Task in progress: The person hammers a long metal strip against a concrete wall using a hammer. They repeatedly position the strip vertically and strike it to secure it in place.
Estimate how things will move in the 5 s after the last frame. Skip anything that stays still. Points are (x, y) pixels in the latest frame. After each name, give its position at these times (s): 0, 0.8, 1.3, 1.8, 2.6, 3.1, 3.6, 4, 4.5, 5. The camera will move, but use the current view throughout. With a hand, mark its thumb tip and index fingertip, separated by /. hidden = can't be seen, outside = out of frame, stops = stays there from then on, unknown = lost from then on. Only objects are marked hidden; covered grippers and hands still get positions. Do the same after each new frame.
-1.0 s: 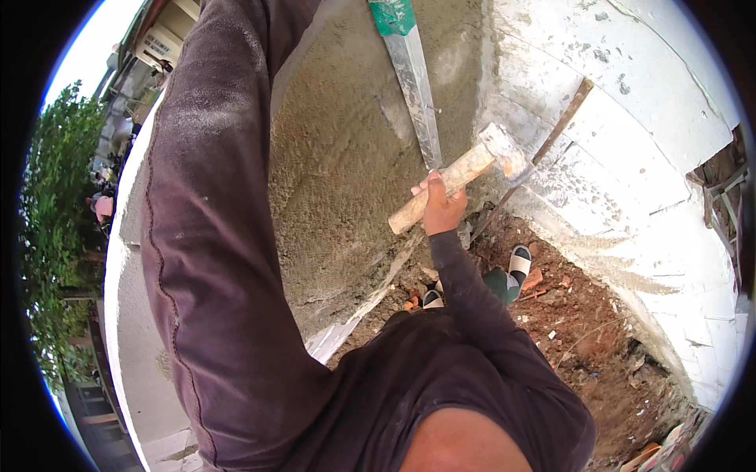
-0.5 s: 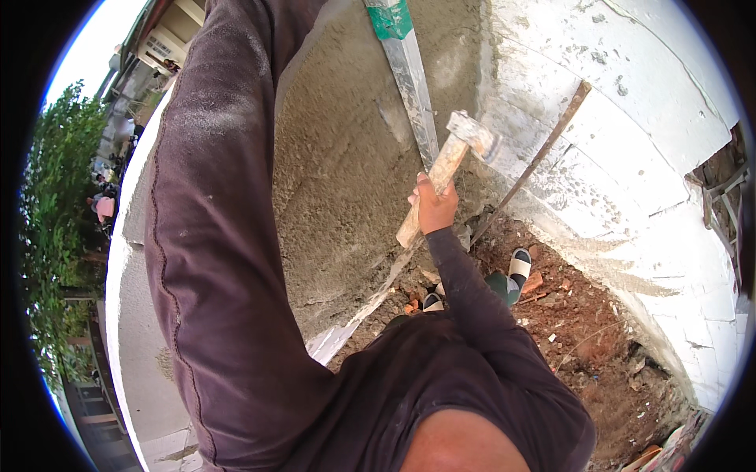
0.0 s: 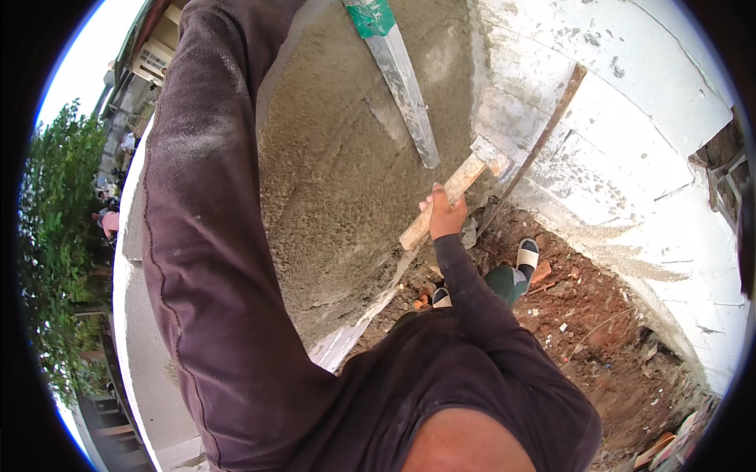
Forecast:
long metal strip with green tape: (371, 18) (378, 22) (376, 25) (373, 21) (371, 20) (368, 22) (368, 20) (365, 27) (365, 24) (347, 30)
hammer with wooden handle: (461, 182) (435, 172) (445, 177) (460, 167) (442, 158) (431, 161) (443, 170) (436, 191) (465, 177) (447, 172)
right hand: (431, 186)/(434, 184) (419, 187)/(422, 191) (423, 187)/(426, 190) (427, 174)/(430, 173) (419, 169)/(423, 170) (413, 175)/(416, 172) (421, 181)/(425, 180) (429, 208)/(432, 204) (466, 196)/(472, 192) (448, 188)/(452, 180)

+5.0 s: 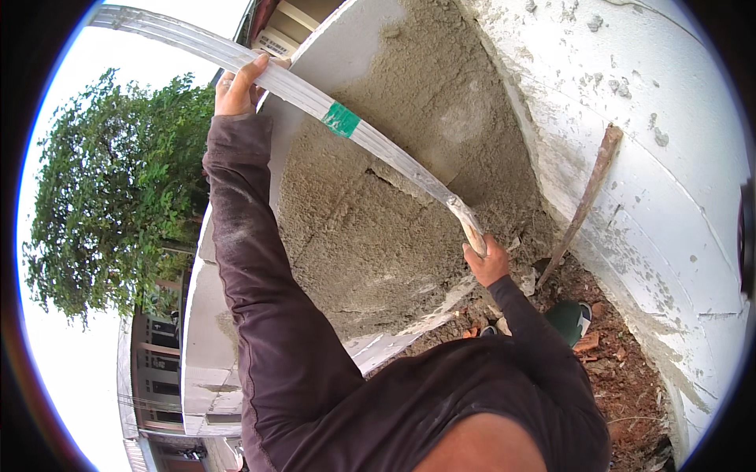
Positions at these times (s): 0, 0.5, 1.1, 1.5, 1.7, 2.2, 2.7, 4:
long metal strip with green tape: (340, 119) (339, 122) (340, 120) (339, 121) (346, 114) (346, 110) (346, 113) (361, 109)
hammer with wooden handle: (472, 231) (456, 225) (455, 216) (452, 220) (452, 212) (463, 237) (467, 236) (518, 281)
left hand: (259, 60)/(270, 57) (258, 61)/(266, 55) (256, 59)/(266, 56) (256, 58)/(265, 54) (262, 49)/(271, 45) (261, 46)/(270, 43) (266, 42)/(272, 39) (258, 12)/(280, 7)
right hand: (468, 248)/(477, 240) (442, 231)/(449, 228) (444, 224)/(452, 223) (441, 227)/(449, 224) (440, 216)/(448, 214) (450, 247)/(454, 245) (449, 238)/(450, 240) (504, 292)/(509, 296)

